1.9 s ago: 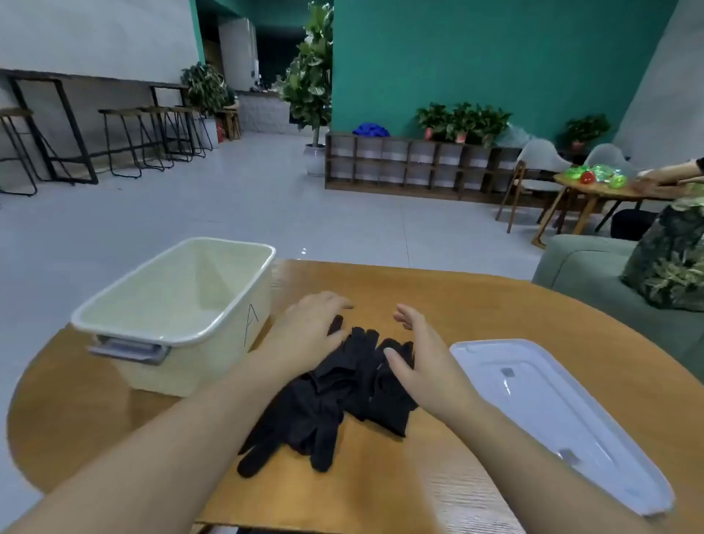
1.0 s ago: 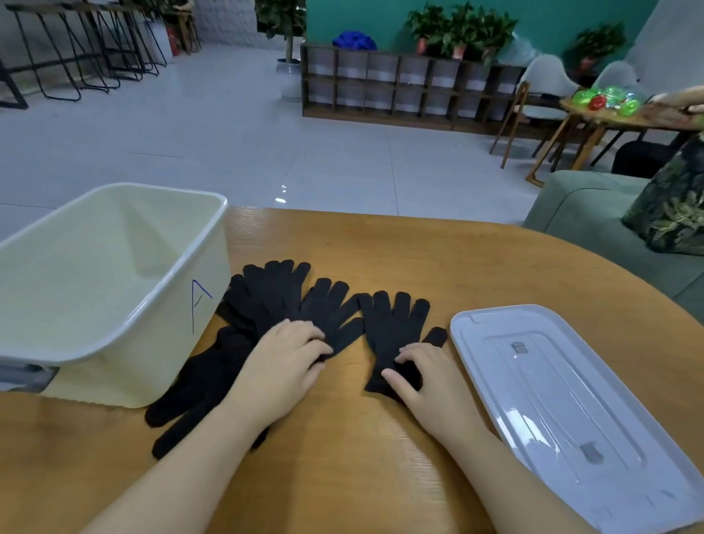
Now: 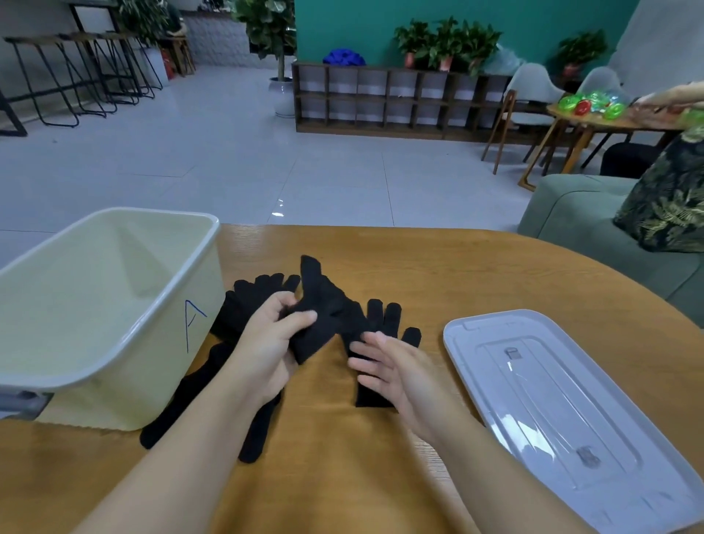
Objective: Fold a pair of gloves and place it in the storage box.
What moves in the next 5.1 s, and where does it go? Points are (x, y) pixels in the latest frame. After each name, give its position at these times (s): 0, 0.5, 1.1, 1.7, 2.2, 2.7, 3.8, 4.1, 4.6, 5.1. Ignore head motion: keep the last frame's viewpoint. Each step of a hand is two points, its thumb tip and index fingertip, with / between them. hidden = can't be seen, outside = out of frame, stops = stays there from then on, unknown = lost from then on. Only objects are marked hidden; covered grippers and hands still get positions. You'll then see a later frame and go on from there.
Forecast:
black knit glove: (384, 334) (384, 334) (389, 394) (395, 402) (386, 408) (383, 410) (377, 404) (376, 399) (380, 385) (378, 384)
black knit glove: (322, 312) (375, 321) (381, 337) (381, 349) (369, 352) (374, 360) (371, 362) (371, 358) (366, 344) (367, 344)
left hand: (316, 313)/(314, 299) (367, 371)/(399, 342) (371, 370)/(397, 349) (389, 414)/(393, 382) (376, 403)/(380, 402) (356, 350)/(355, 338) (353, 356)/(327, 314) (370, 368)/(354, 325) (374, 376)/(382, 343) (384, 392)/(382, 343)
right hand: (370, 339)/(359, 331) (391, 344)/(380, 341) (405, 352)/(393, 338) (411, 353)/(432, 343) (406, 356)/(408, 336) (402, 352)/(410, 338) (394, 358)/(406, 333) (403, 358)/(408, 339) (396, 355)/(404, 363) (383, 359)/(396, 359)

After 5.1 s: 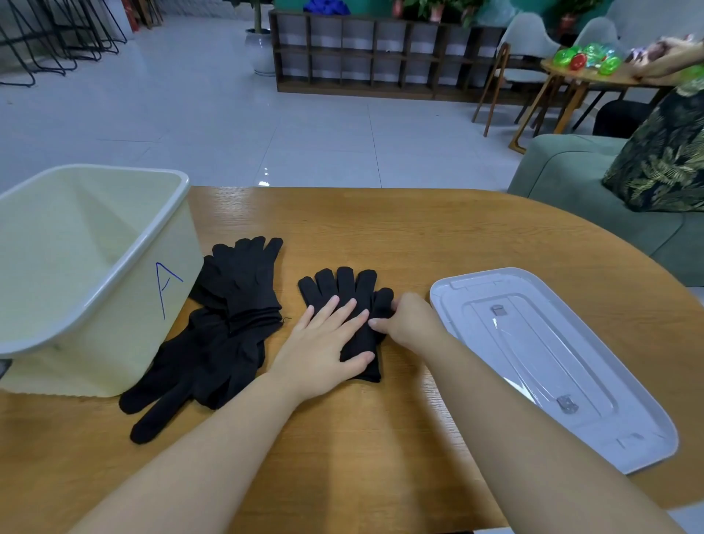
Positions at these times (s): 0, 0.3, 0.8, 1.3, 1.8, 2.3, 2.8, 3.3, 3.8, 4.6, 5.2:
black knit glove: (363, 344) (363, 342) (357, 348) (348, 345) (347, 331) (341, 331) (344, 328) (352, 332) (353, 313) (344, 325) (256, 230)
black knit glove: (352, 305) (351, 304) (348, 309) (344, 316) (343, 318) (340, 317) (344, 314) (349, 324) (353, 312) (344, 323) (255, 227)
left hand: (369, 351)/(367, 304) (371, 348)/(366, 303) (347, 330)/(356, 297) (351, 375)/(348, 310) (344, 333)/(339, 359) (328, 322)/(324, 302) (336, 346)/(344, 298) (350, 341)/(347, 324) (329, 288)/(316, 312) (326, 316)/(342, 307) (238, 211)/(254, 195)
right hand: (369, 320)/(382, 320) (373, 313)/(379, 306) (372, 328)/(365, 308) (367, 367)/(352, 330) (362, 329)/(362, 349) (352, 322)/(351, 313) (352, 355)/(350, 318) (366, 343)/(354, 336) (365, 297)/(368, 313) (360, 312)/(361, 306) (285, 216)/(289, 213)

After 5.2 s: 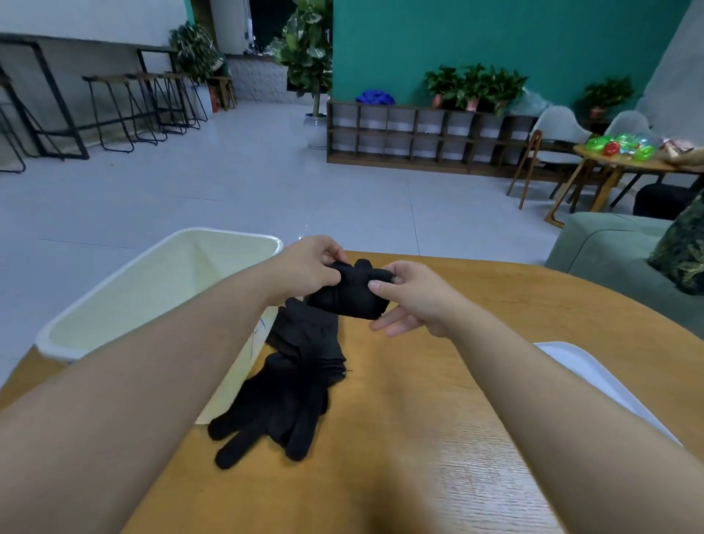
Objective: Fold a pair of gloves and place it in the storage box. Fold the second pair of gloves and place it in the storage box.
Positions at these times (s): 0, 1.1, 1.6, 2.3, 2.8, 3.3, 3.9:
black knit glove: (351, 294) (224, 293) (237, 312) (233, 307) (224, 307) stops
black knit glove: (351, 292) (224, 293) (237, 312) (233, 307) (224, 307) stops
pair of black knit gloves: (306, 331) (306, 331) (306, 331) (306, 331) (306, 331) (306, 331) (327, 330)
left hand: (334, 277)/(348, 266) (212, 285)/(228, 277) (219, 300)/(221, 292) (199, 323)/(232, 299) (224, 266)/(230, 273) (291, 344)/(295, 337) (323, 373)/(304, 336)

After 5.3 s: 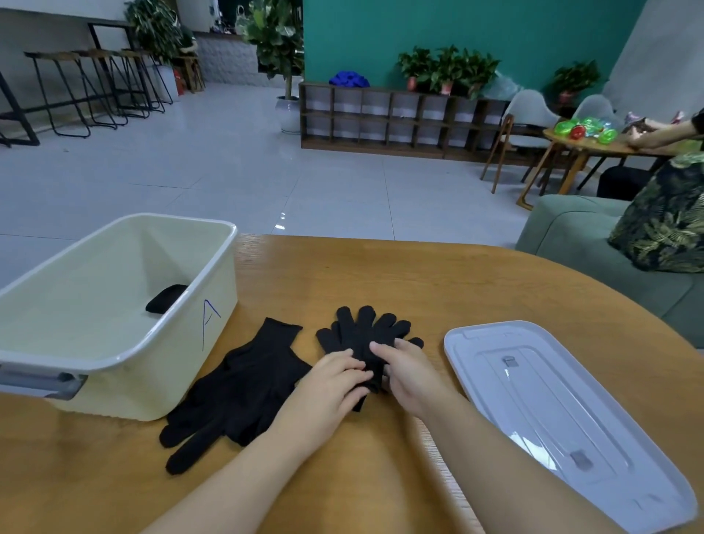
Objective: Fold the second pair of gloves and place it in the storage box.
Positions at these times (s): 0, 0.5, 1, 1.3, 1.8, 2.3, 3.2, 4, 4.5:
pair of black knit gloves: (364, 339) (369, 347) (365, 353) (363, 355) (363, 355) (364, 357) (361, 374) (356, 371) (355, 363)
left hand: (369, 386)/(374, 366) (362, 389)/(366, 359) (362, 405)/(360, 368) (362, 402)/(361, 386) (354, 387)/(353, 387) (364, 403)/(355, 398) (325, 340)/(323, 338) (336, 338)/(321, 331) (341, 355)/(321, 318)
right hand: (370, 348)/(362, 343) (383, 362)/(379, 342) (376, 364)/(376, 348) (378, 356)/(379, 350) (376, 356)/(380, 353) (381, 345)/(389, 335) (368, 336)/(375, 319) (364, 337)/(377, 323) (350, 364)/(342, 355)

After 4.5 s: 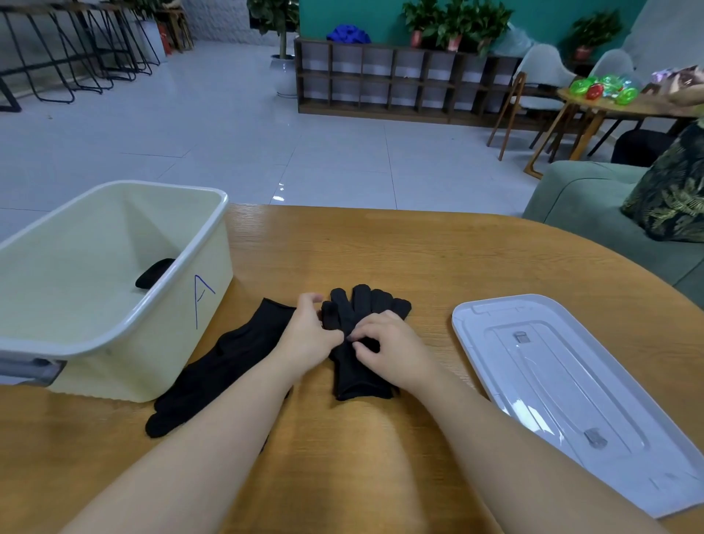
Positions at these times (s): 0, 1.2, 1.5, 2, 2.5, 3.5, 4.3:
pair of black knit gloves: (359, 339) (373, 333) (373, 329) (372, 327) (367, 324) stops
left hand: (343, 332)/(322, 293) (360, 352)/(365, 347) (363, 332)/(355, 321) (359, 324)/(357, 311) (369, 364)/(365, 323) (363, 328)/(355, 328) (357, 329)/(338, 310)
right hand: (353, 341)/(345, 332) (380, 371)/(366, 342) (380, 336)/(385, 353) (378, 333)/(389, 318) (371, 339)/(375, 317) (381, 328)/(379, 329) (376, 323)/(388, 328)

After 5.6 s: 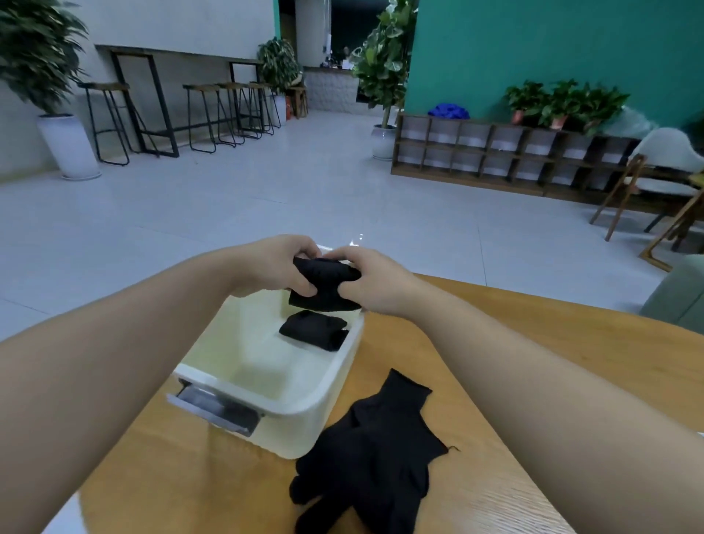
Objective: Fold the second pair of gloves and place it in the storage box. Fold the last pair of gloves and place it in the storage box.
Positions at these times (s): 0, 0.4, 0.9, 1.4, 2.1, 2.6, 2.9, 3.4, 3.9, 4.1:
pair of black knit gloves: (324, 283) (299, 323) (296, 356) (295, 352) (301, 355) stops
black knit glove: (374, 451) (374, 451) (374, 451) (374, 451) (374, 451) (384, 469) (404, 434) (407, 393) (430, 373) (436, 368)
black knit glove: hidden hidden hidden hidden hidden (396, 493) (400, 473) (443, 434) (445, 456) (457, 471)
left hand: (311, 293)/(321, 272) (299, 311)/(303, 312) (292, 340)/(297, 337) (281, 338)/(290, 338) (332, 278)/(331, 284) (378, 397)/(395, 396) (415, 440)/(399, 425) (430, 441)/(431, 413) (409, 371)/(433, 359) (408, 358)/(436, 345)
right hand: (342, 283)/(320, 260) (315, 312)/(307, 308) (310, 344)/(314, 338) (319, 341)/(308, 347) (359, 302)/(350, 303) (424, 401)/(399, 376) (425, 422)/(417, 389) (448, 469)/(450, 439) (466, 473)/(463, 480) (460, 454)/(464, 439)

